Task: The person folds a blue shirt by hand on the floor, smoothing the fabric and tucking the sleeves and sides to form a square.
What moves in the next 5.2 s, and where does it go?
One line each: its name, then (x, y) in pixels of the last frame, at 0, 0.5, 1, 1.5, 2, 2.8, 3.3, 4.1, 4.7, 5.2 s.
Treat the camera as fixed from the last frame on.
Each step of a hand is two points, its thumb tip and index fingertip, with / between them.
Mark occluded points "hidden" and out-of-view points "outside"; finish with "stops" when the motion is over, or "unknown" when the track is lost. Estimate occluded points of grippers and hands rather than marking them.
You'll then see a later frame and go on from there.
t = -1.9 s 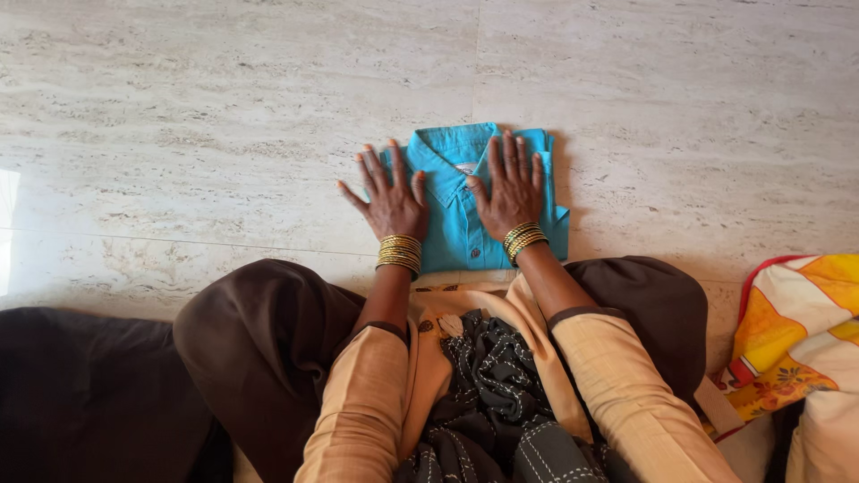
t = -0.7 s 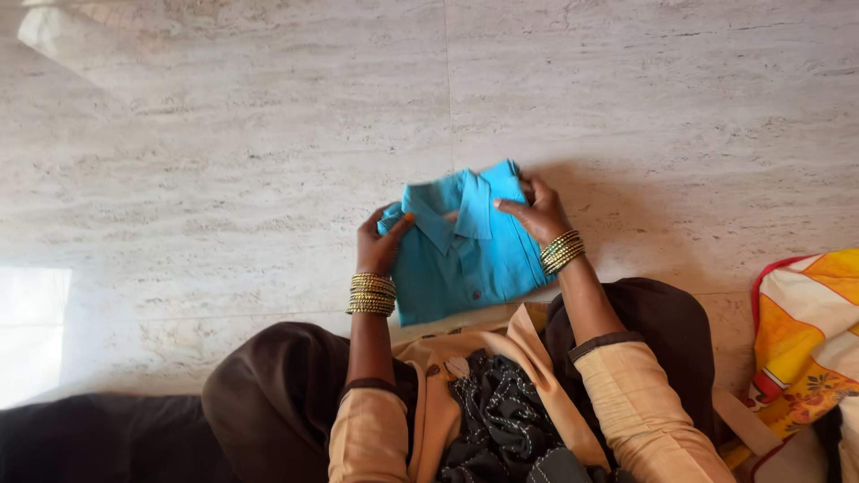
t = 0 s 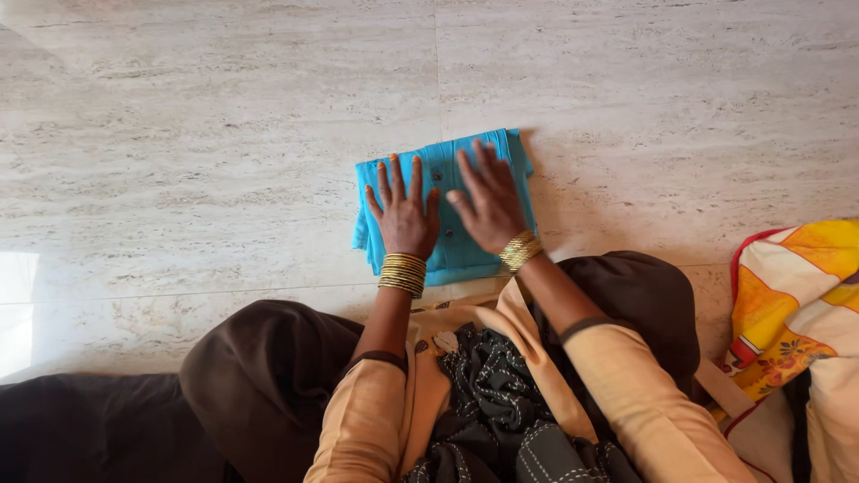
folded blue shirt: (446, 208) (435, 198) (437, 192) (434, 188) (433, 185) (446, 199) (434, 195) (430, 199) (425, 196) (433, 206)
left hand: (432, 190)/(413, 158) (424, 186)/(396, 157) (426, 173)/(409, 139) (413, 169)/(391, 139) (378, 166)/(346, 153) (362, 219)/(367, 208) (423, 183)/(398, 154) (417, 185)/(390, 157) (419, 185)/(394, 156) (376, 190)/(348, 189)
right hand: (451, 193)/(465, 148) (449, 159)/(482, 119) (420, 173)/(436, 127) (437, 165)/(455, 123) (487, 133)/(507, 104) (546, 195)/(530, 183) (433, 174)/(458, 129) (487, 169)/(494, 164) (424, 176)/(444, 132) (469, 173)/(498, 145)

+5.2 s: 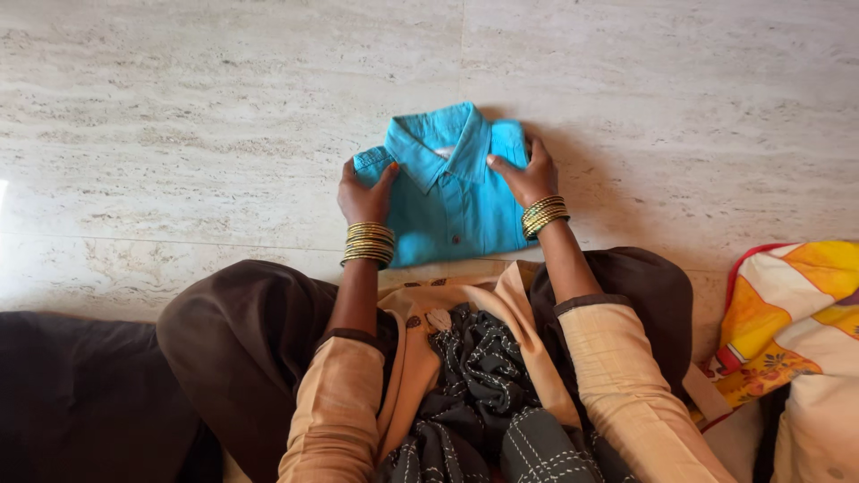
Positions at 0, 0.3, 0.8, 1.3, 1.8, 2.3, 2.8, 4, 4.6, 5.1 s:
folded blue shirt: (448, 190) (472, 179) (474, 186) (461, 197) (452, 194) (460, 195) (458, 196) (454, 199) (448, 191) (457, 190)
left hand: (393, 167)/(362, 161) (387, 207)/(387, 190) (462, 167)/(452, 133) (438, 175)/(421, 141) (444, 165)/(417, 125) (405, 160)/(376, 130) (424, 176)/(388, 139) (441, 181)/(418, 144) (440, 172)/(416, 138) (442, 172)/(418, 140)
right hand: (490, 161)/(522, 135) (536, 206)/(572, 150) (470, 172)/(482, 133) (439, 184)/(457, 138) (462, 145)/(493, 102) (522, 121)/(560, 91) (488, 155)/(526, 119) (434, 190)/(457, 140) (507, 144)/(547, 113) (547, 183)/(560, 188)

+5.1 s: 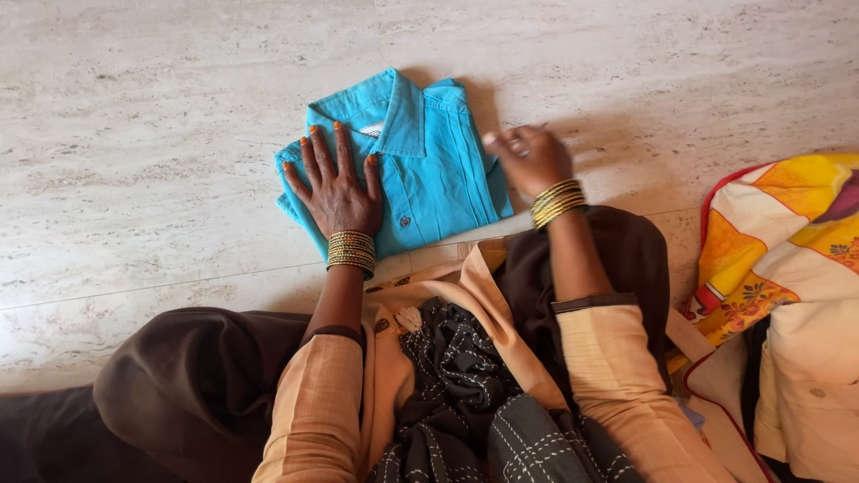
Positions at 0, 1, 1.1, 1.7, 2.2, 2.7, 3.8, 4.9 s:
left hand: (370, 156)/(337, 124) (364, 156)/(331, 126) (365, 158)/(331, 128) (365, 159)/(330, 128) (318, 174)/(281, 163) (322, 177)/(312, 183) (311, 172)/(307, 176) (351, 153)/(320, 122)
right hand: (490, 144)/(507, 145) (461, 161)/(468, 154) (457, 158)/(457, 151) (382, 156)/(402, 100) (394, 152)/(412, 99) (400, 150)/(417, 100) (402, 153)/(415, 106) (387, 142)/(407, 85)

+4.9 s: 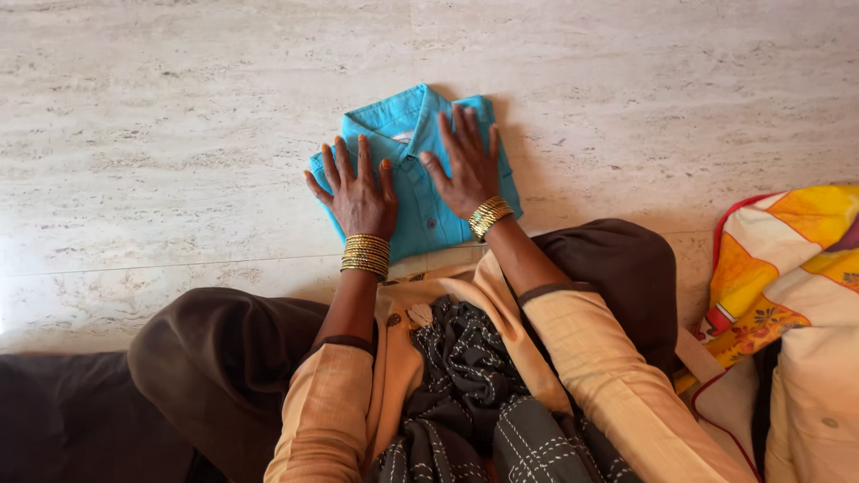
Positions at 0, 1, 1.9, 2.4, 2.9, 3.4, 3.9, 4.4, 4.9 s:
folded blue shirt: (417, 178) (428, 184) (463, 216) (443, 207) (452, 221) (442, 234) (443, 227) (491, 156) (457, 215)
left hand: (386, 164)/(360, 134) (366, 169)/(351, 170) (452, 203)/(436, 160) (421, 201)/(396, 178) (429, 193)/(409, 155) (435, 207)/(410, 167) (389, 216)/(334, 193) (389, 210)/(390, 190) (426, 197)/(410, 169)
right hand: (421, 157)/(444, 107) (472, 156)/(517, 124) (442, 203)/(459, 149) (473, 158)/(495, 125) (436, 185)/(454, 137) (447, 192)/(474, 142) (501, 167)/(531, 145) (553, 176)/(568, 183) (478, 190)/(494, 147)

